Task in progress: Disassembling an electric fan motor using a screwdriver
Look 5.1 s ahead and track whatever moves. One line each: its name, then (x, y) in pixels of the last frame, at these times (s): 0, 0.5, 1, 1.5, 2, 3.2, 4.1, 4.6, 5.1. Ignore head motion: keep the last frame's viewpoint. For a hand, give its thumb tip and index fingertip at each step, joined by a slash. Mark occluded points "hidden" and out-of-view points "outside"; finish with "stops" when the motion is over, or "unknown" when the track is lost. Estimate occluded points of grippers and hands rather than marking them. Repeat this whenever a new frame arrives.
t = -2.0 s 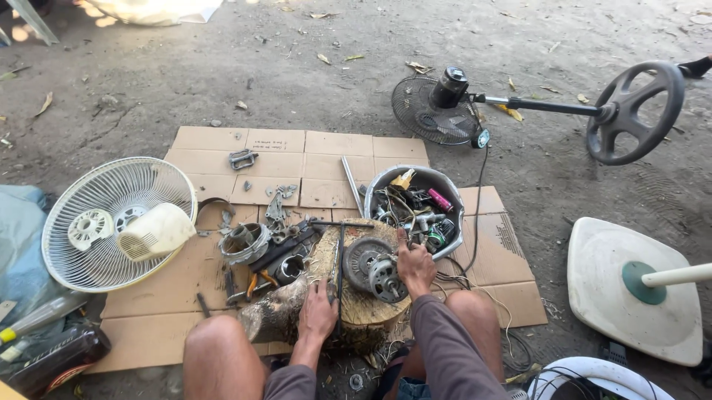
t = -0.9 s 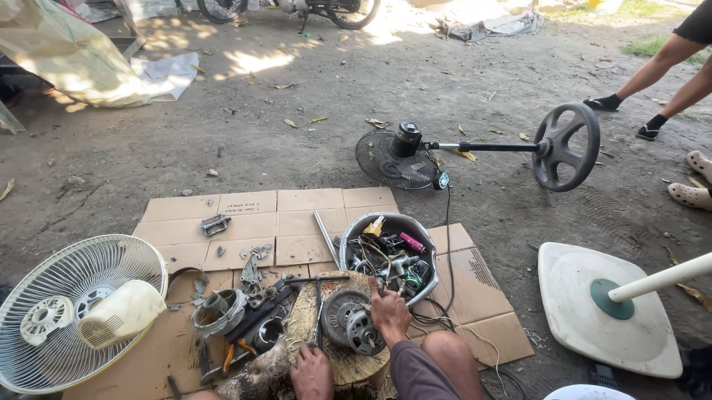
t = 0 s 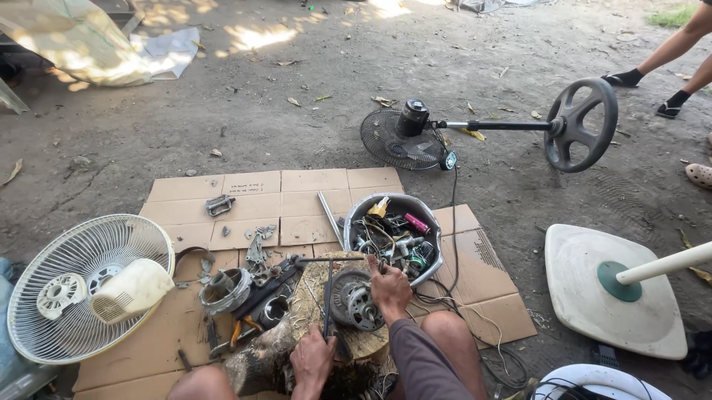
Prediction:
black T-handle wrench: (328, 296) (319, 271) (310, 286) (328, 292) (347, 294) (345, 293) (349, 297) (342, 291) (349, 302)
grey metal fan motor: (363, 307) (363, 306) (359, 303) (368, 286) (371, 291) (370, 291) (373, 290) stops
left hand: (334, 335)/(321, 335) (322, 317)/(324, 308) (301, 349)/(314, 339) (314, 353)/(316, 331) (327, 364)/(326, 329) (327, 364)/(324, 328) (327, 370)/(324, 334) (322, 373)/(315, 338) (323, 376)/(320, 340)
right hand: (373, 259)/(380, 285) (374, 264)/(370, 274) (363, 270)/(358, 282) (386, 255)/(382, 258) (388, 262)/(378, 274) (388, 262)/(378, 274) stops

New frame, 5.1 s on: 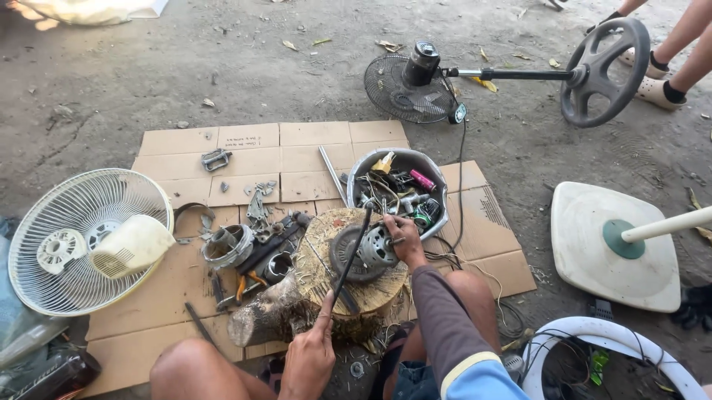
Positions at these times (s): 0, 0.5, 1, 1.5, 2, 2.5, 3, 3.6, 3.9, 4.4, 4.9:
black T-handle wrench: (353, 253) (347, 255) (349, 247) (346, 249) (356, 237) (350, 251) (354, 250) (350, 249) (344, 251) (353, 247) (351, 247)

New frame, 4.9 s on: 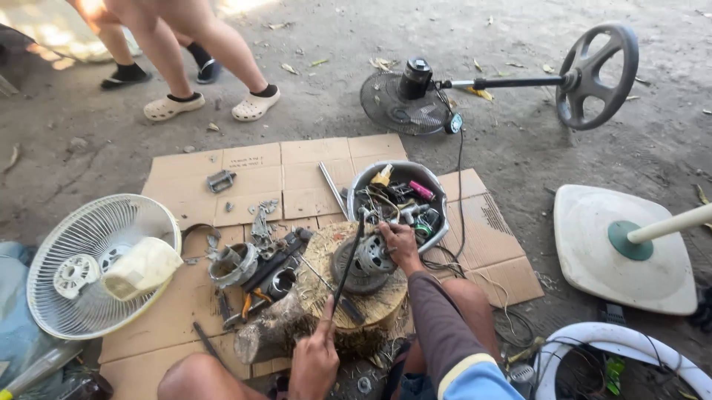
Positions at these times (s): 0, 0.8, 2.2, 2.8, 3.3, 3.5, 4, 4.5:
black T-handle wrench: (349, 261) (341, 262) (349, 266) (295, 256) (330, 265) (331, 270) (347, 283) (346, 274)
black-handled screwdriver: (336, 294) (336, 294) (336, 294) (336, 294) (336, 294) (336, 294) (309, 295) (339, 313)
left hand: (332, 331)/(327, 300) (327, 328)/(322, 295) (332, 333)/(329, 302) (294, 318)/(286, 293) (338, 313)/(321, 292) (343, 321)/(335, 299) (339, 313)/(326, 305) (368, 317)/(351, 311)

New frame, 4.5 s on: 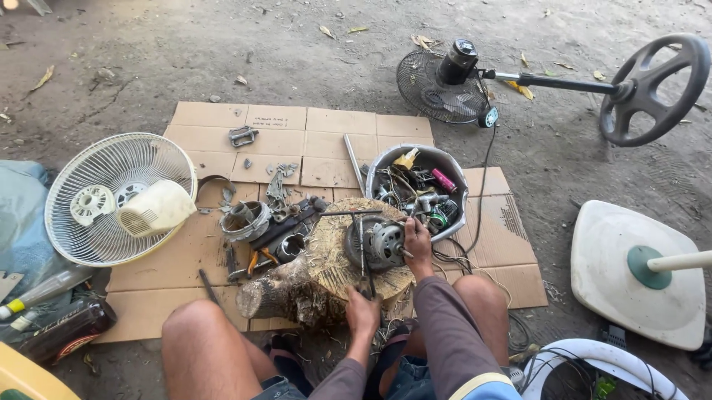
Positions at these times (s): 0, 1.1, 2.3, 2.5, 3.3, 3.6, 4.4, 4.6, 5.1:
black T-handle wrench: (363, 251) (343, 246) stops
black-handled screwdriver: (368, 287) (328, 257) (330, 260) (345, 269) (343, 254) (350, 257) (361, 256) (362, 258) (362, 262)
left hand: (378, 296)/(362, 287) (336, 272)/(329, 251) (350, 294)/(347, 273) (350, 294)/(347, 273) (352, 296)/(351, 280) (351, 297)/(348, 279) (350, 301)/(346, 277) (350, 301)/(346, 276) (345, 297)/(345, 274)
right hand: (409, 218)/(397, 220) (374, 244)/(389, 226) (375, 248)/(381, 228) (374, 250)/(381, 228) (379, 252)/(381, 229) (375, 252)/(381, 229) (373, 252)/(380, 230) (374, 252)/(380, 230) (374, 258)/(378, 229)

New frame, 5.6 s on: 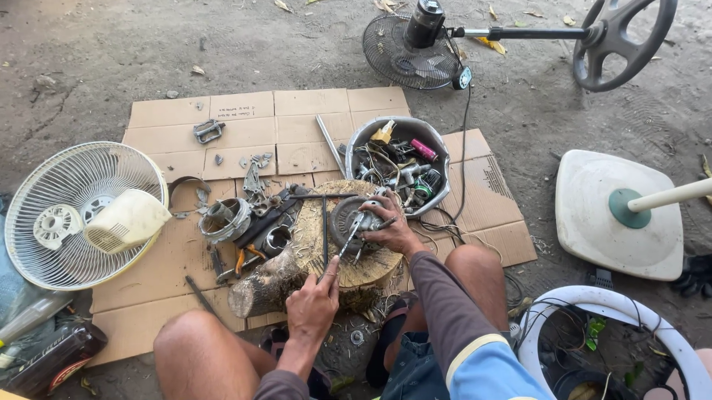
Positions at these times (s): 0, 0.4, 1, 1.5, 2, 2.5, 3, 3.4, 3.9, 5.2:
left hand: (335, 278)/(335, 256) (332, 273)/(334, 262) (339, 278)/(328, 264) (347, 272)/(343, 253) (347, 273)/(342, 253) (347, 272)/(335, 273) (346, 269)/(328, 271) (345, 267)/(329, 271) (353, 268)/(330, 267) (344, 254)/(330, 261)
right hand: (362, 242)/(360, 212) (363, 242)/(360, 213) (363, 222)/(366, 209) (385, 215)/(372, 207) (384, 217)/(371, 207) (382, 215)/(371, 206) (379, 211)/(369, 206) stops

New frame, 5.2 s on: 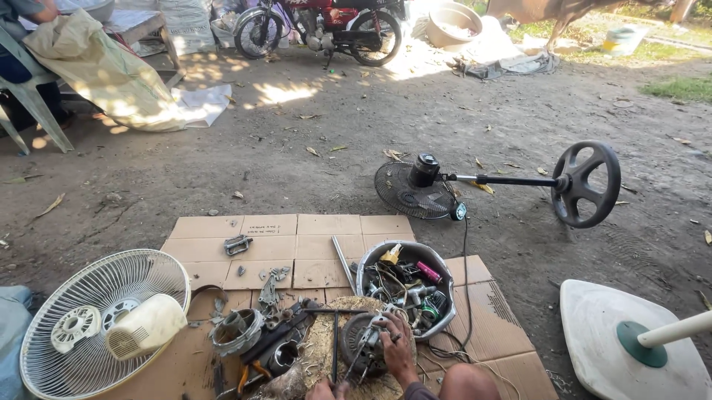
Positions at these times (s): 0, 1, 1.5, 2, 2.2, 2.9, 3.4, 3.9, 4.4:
black-handled screwdriver: (347, 374) (352, 366) (353, 360) (354, 353) (355, 355) (357, 351) (342, 366) (326, 383) outside
left hand: (349, 380)/(334, 388) (348, 373)/(339, 371) unknown

